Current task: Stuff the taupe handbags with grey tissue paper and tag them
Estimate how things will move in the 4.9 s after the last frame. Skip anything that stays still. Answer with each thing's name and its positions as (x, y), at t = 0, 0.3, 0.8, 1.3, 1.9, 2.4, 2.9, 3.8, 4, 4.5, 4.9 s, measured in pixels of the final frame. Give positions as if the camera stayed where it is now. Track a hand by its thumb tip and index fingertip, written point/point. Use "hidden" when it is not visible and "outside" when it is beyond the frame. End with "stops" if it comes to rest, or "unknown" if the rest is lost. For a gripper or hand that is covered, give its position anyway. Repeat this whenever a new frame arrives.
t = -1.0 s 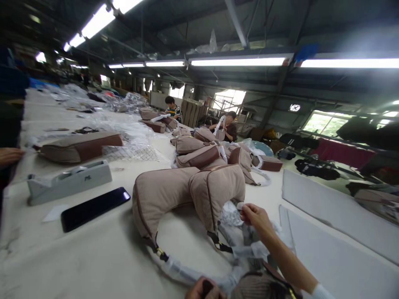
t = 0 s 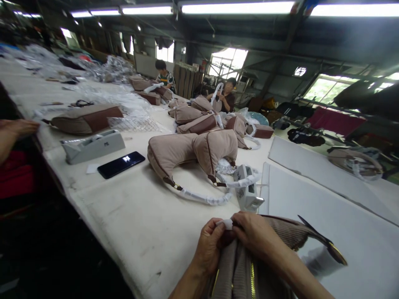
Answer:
small white tissue paper piece: (226, 224) (208, 222) (216, 225) (213, 223) (216, 216) (218, 223) (220, 222) (228, 209) (232, 212) (231, 217) (220, 223)
left hand: (224, 224)/(224, 225) (208, 222)/(208, 223) (215, 224)/(216, 225) (210, 216)/(213, 227) (215, 212)/(216, 218) (217, 219)/(219, 227) (228, 221)/(225, 225) (228, 212)/(234, 210) (228, 213)/(235, 210) (232, 218)/(232, 215) (217, 222)/(215, 221)
right hand: (237, 227)/(232, 225) (232, 224)/(229, 230) (234, 223)/(233, 232) (236, 221)/(235, 227) (230, 227)/(231, 234) (236, 222)/(236, 230) (234, 221)/(236, 229) (233, 215)/(232, 212) (236, 216)/(236, 219) (239, 214)/(237, 214) (245, 228)/(238, 231)

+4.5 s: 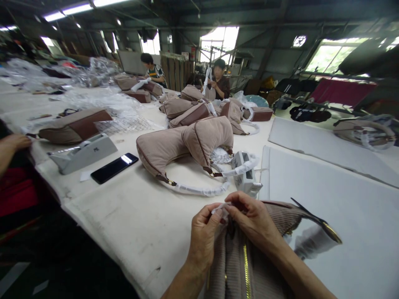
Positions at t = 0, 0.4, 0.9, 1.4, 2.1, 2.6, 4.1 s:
small white tissue paper piece: (221, 208) (212, 215) (202, 218) (205, 218) (220, 210) (222, 202) (219, 208)
left hand: (221, 209)/(223, 206) (207, 214)/(207, 213) (199, 217)/(201, 216) (201, 216)/(205, 217) (216, 212)/(219, 209) (224, 201)/(227, 205) (222, 209)/(223, 207)
right hand: (228, 205)/(226, 204) (238, 217)/(230, 221) (238, 220)/(235, 223) (236, 212)/(235, 217) (231, 207)/(231, 212) (228, 204)/(226, 203) (232, 208)/(232, 212)

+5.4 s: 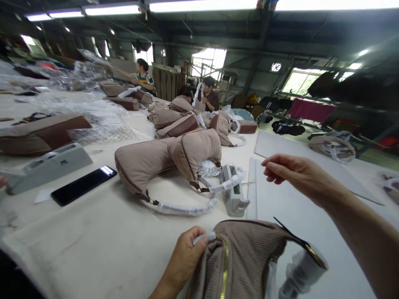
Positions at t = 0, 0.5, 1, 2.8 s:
taupe corduroy handbag: (240, 260) (246, 252) (243, 260) outside
small white tissue paper piece: (204, 238) (208, 239) (208, 240) (244, 248)
piece of clear tape: (247, 183) (249, 183) hidden (247, 246)
left hand: (210, 237)/(206, 247) (214, 235)/(209, 247) (213, 239)/(211, 250) (245, 246)/(245, 248)
right hand: (257, 176)/(253, 177) (244, 194)/(247, 196) unknown

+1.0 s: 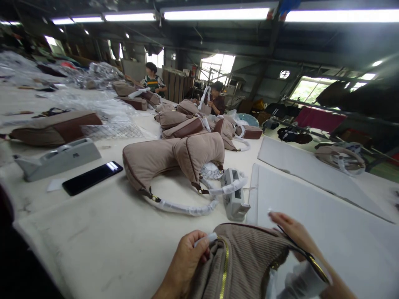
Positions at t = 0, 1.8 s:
taupe corduroy handbag: (240, 262) outside
small white tissue paper piece: (206, 239) (241, 249)
left hand: (212, 239)/(209, 250) (242, 247)/(242, 249)

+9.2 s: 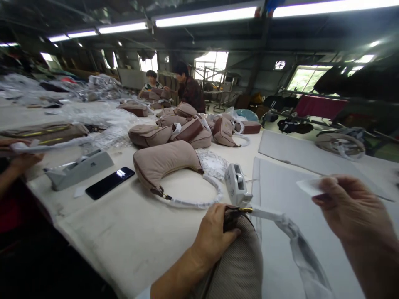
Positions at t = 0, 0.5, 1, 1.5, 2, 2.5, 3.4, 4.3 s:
taupe corduroy handbag: (234, 257) (239, 289) (232, 280) (239, 281) (243, 277) (244, 265) (238, 252) (236, 291)
small white tissue paper piece: (311, 186) (231, 249) (217, 245) (223, 249) (231, 239) (226, 230) (222, 215) (214, 244)
left hand: (238, 234)/(237, 209) (229, 241)/(229, 242) (217, 243)/(211, 244) (219, 251)/(215, 253) (228, 234)/(228, 239) (228, 224)/(229, 228) (223, 213)/(226, 220) (225, 240)/(228, 243)
right hand: (315, 180)/(323, 182) (245, 241)/(241, 238) (241, 238)/(231, 240) (240, 240)/(235, 242) (241, 240)/(231, 223) (241, 231)/(233, 222) (239, 208)/(235, 201) (231, 237)/(224, 240)

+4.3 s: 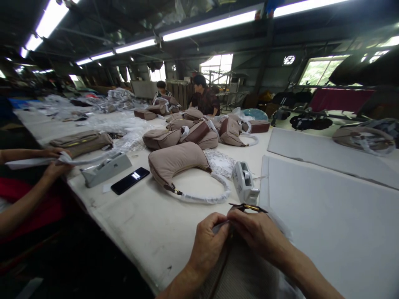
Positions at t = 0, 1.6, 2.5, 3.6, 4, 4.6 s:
taupe corduroy handbag: (240, 264) (236, 237) (241, 254) (256, 237) (252, 240) (242, 252)
small white tissue paper piece: (220, 226) (216, 226) (226, 233) (237, 227) (236, 229) (235, 236)
piece of clear tape: hidden hidden hidden (257, 183) (281, 194) (239, 233)
left hand: (230, 222)/(233, 226) (223, 226)/(227, 227) (229, 222)/(229, 231) (240, 224)/(231, 235) (240, 227)/(232, 239) (241, 236)/(239, 246)
right hand: (235, 221)/(230, 224) (230, 226)/(224, 223) (243, 226)/(234, 219) (260, 181)/(259, 187) (280, 195)/(279, 204) (237, 228)/(252, 246)

